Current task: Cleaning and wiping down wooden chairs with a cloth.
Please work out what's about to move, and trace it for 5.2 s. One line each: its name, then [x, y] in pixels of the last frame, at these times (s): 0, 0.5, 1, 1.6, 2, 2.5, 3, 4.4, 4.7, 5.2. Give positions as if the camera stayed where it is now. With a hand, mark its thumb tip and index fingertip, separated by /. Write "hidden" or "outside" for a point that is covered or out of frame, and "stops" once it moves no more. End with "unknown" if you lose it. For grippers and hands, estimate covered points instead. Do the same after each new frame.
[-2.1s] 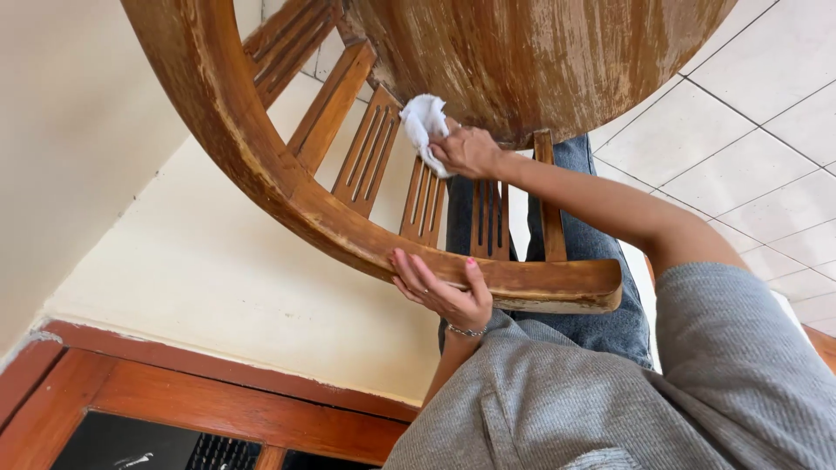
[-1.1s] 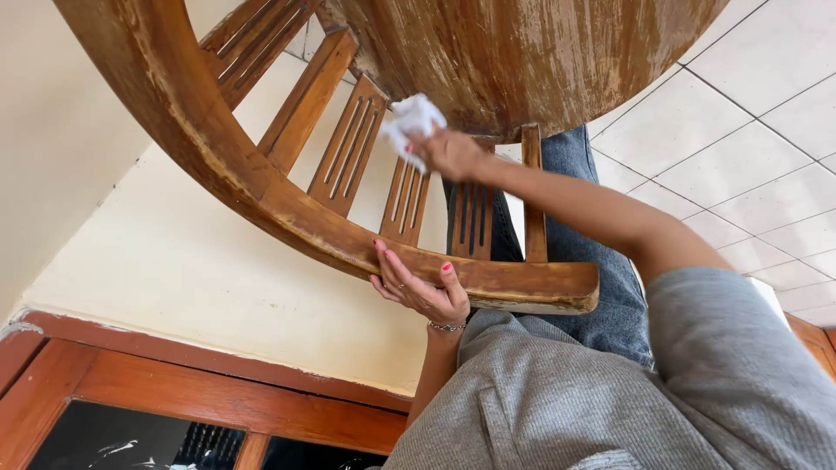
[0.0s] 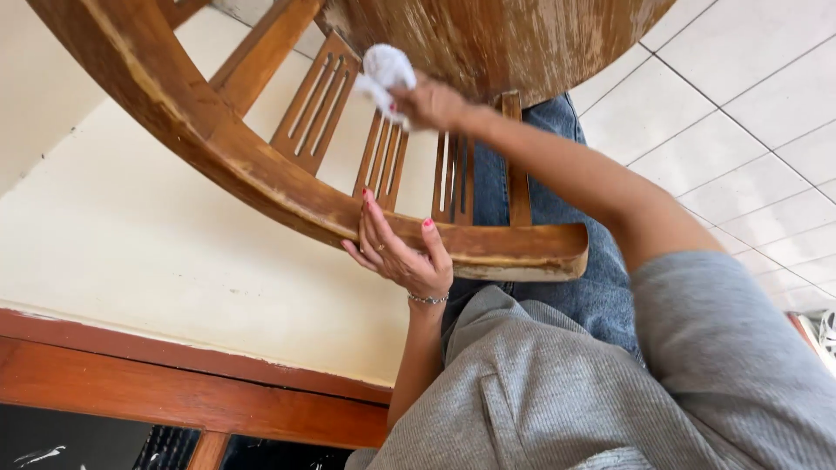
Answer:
white cleaning cloth: [385, 78] [417, 128] [427, 141] [423, 124] [449, 191] [459, 173] [461, 139] [161, 59] [184, 6] outside
left hand: [426, 222]/[368, 205] [459, 227]/[411, 201] [464, 232]/[412, 201] [462, 205]/[405, 186] [472, 214]/[406, 190] [475, 201]/[409, 184] [478, 200]/[418, 184] outside outside outside
right hand: [394, 111]/[388, 96] [426, 148]/[423, 145] [437, 170]/[424, 156] [427, 142]/[422, 140] [464, 217]/[447, 206] [478, 216]/[449, 203] [469, 176]/[446, 161] [169, 93]/[154, 64] [181, 30]/[192, 12] outside

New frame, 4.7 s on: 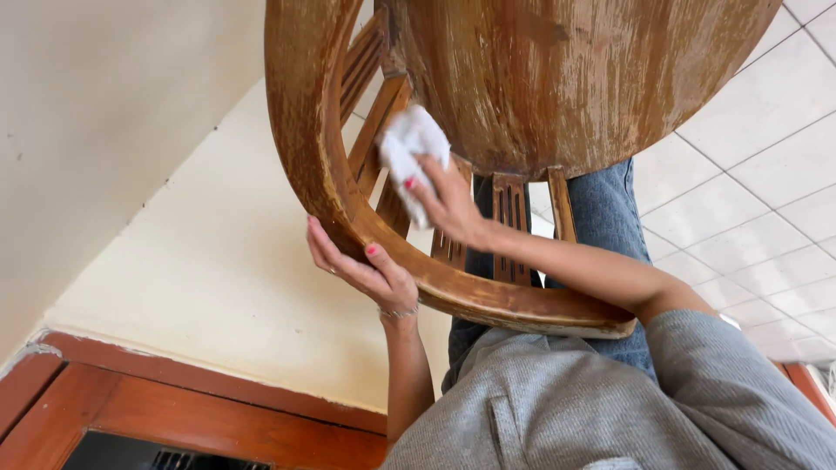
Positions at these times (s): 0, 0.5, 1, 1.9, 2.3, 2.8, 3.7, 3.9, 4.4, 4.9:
white cleaning cloth: [414, 154] [406, 104] [400, 106] [393, 121] [424, 71] [403, 100] [413, 45] [358, 53] [352, 37] [378, 45]
left hand: [365, 248]/[311, 224] [348, 233]/[303, 199] [350, 220]/[318, 181] [375, 197]/[331, 169] [390, 179]/[338, 178] [386, 167]/[327, 158] [344, 74]/[280, 20] [341, 67]/[274, 24] [337, 50]/[259, 12] [364, 65]/[315, 9]
right hand: [415, 172]/[414, 154] [408, 127]/[406, 103] [408, 156]/[390, 112] [414, 146]/[391, 119] [424, 118]/[410, 86] [409, 130]/[397, 95] [401, 92]/[420, 41] [357, 107]/[359, 21] [362, 117]/[349, 36] [376, 112]/[377, 33]

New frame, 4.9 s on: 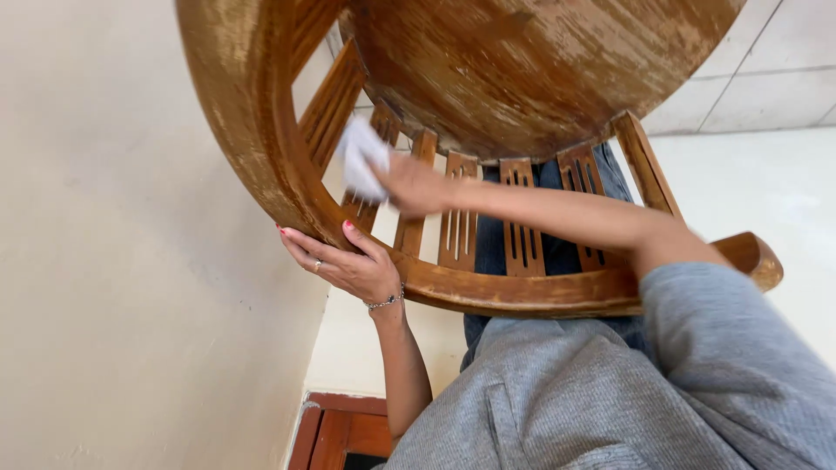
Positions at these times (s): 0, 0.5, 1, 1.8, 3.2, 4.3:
white cleaning cloth: [364, 159] [374, 110] [385, 92] [348, 107] [294, 105] [269, 133]
left hand: [343, 222]/[285, 232] [347, 216]/[286, 228] [350, 208]/[291, 217] [338, 217]/[267, 209] [282, 162]/[191, 125] [279, 155]/[178, 112]
right hand: [399, 202]/[357, 154] [403, 144]/[372, 108] [419, 125]/[387, 101] [363, 151]/[346, 94] [303, 161]/[285, 108] [297, 172]/[267, 135]

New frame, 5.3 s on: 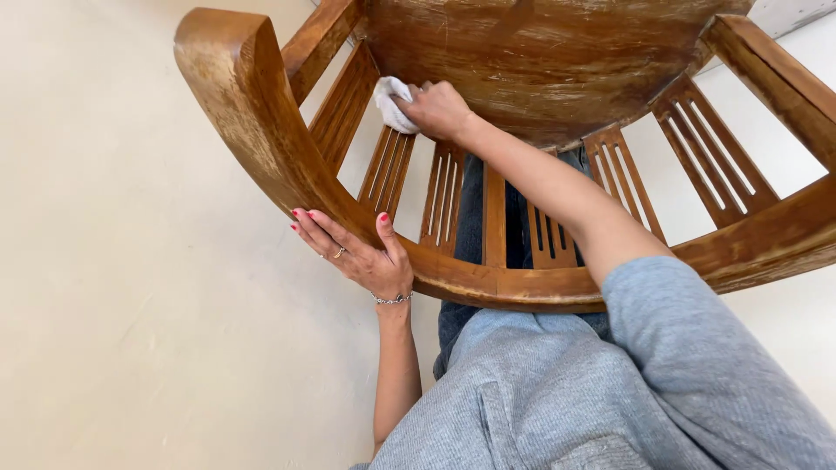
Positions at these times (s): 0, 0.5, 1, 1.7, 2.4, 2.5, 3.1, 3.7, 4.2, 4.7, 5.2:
white cleaning cloth: [395, 104] [401, 105] [340, 152] [368, 87] [369, 52] [358, 65] [364, 59] [309, 50] [317, 61] [323, 94] outside
left hand: [381, 213]/[313, 212] [381, 213]/[315, 210] [379, 210]/[308, 198] [376, 201]/[297, 198] [378, 197]/[295, 198] [379, 195]/[293, 197] [380, 195]/[295, 198] [354, 177]/[271, 170] [371, 181]/[283, 170] [376, 179]/[282, 170] [384, 175]/[288, 162]
right hand: [411, 137]/[391, 96] [421, 139]/[394, 93] [350, 170]/[347, 150] [368, 125]/[371, 82] [395, 78]/[397, 54] [385, 89]/[345, 39] [397, 95]/[366, 40] [327, 67]/[292, 26] [321, 82]/[304, 30] [316, 96]/[307, 37] [364, 8]/outside

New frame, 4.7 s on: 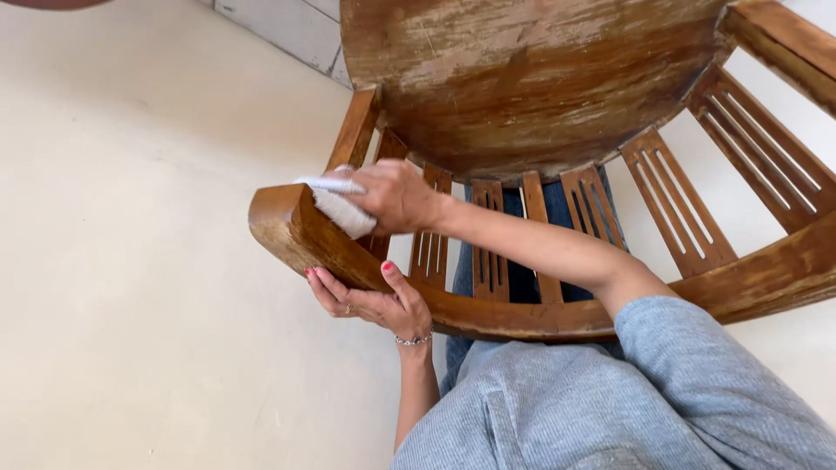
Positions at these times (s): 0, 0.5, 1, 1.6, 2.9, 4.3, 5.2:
white cleaning cloth: [340, 205] [348, 116] [390, 71] [392, 56] [385, 162] [438, 180] [420, 94]
left hand: [386, 265]/[316, 274] [392, 260]/[319, 267] [390, 251]/[310, 264] [379, 245]/[302, 253] [361, 230]/[285, 242] [356, 226]/[275, 248] [355, 222]/[276, 242]
right hand: [335, 207]/[319, 171] [367, 117]/[352, 102] [382, 119]/[401, 61] [425, 70]/[381, 51] [409, 156]/[378, 160] [457, 174]/[441, 176] [447, 101]/[414, 102]

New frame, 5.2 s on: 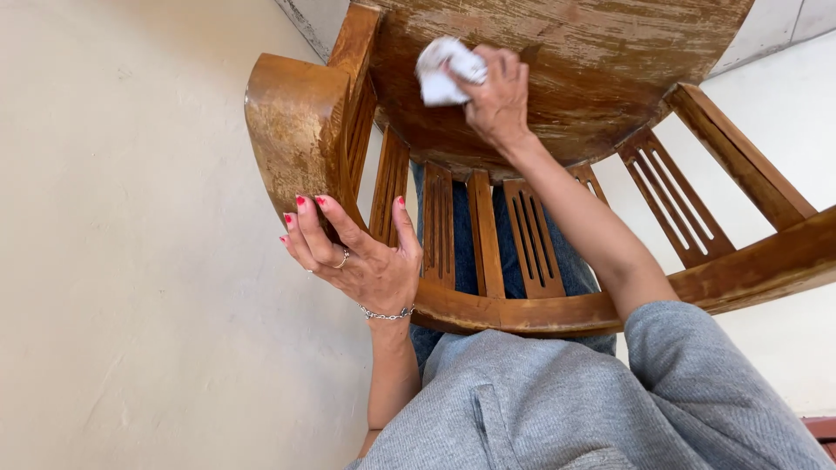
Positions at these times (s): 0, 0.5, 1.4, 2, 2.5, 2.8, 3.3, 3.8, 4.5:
white cleaning cloth: [447, 70] [453, 130] [486, 179] [501, 183] [534, 99] [532, 149] [560, 152] [579, 137] [639, 59]
left hand: [396, 196]/[321, 201] [390, 194]/[319, 199] [477, 85]/[412, 123] [501, 79]/[428, 111] [512, 80]/[430, 105] [515, 81]/[429, 104] [514, 92]/[428, 112] stops
right hand: [469, 88]/[440, 76] [477, 130]/[448, 127] [508, 183]/[490, 179] [518, 180]/[510, 182] [552, 104]/[537, 100] [537, 141]/[525, 139] [546, 148]/[593, 155] [578, 136]/[611, 125] [605, 80]/[670, 45]

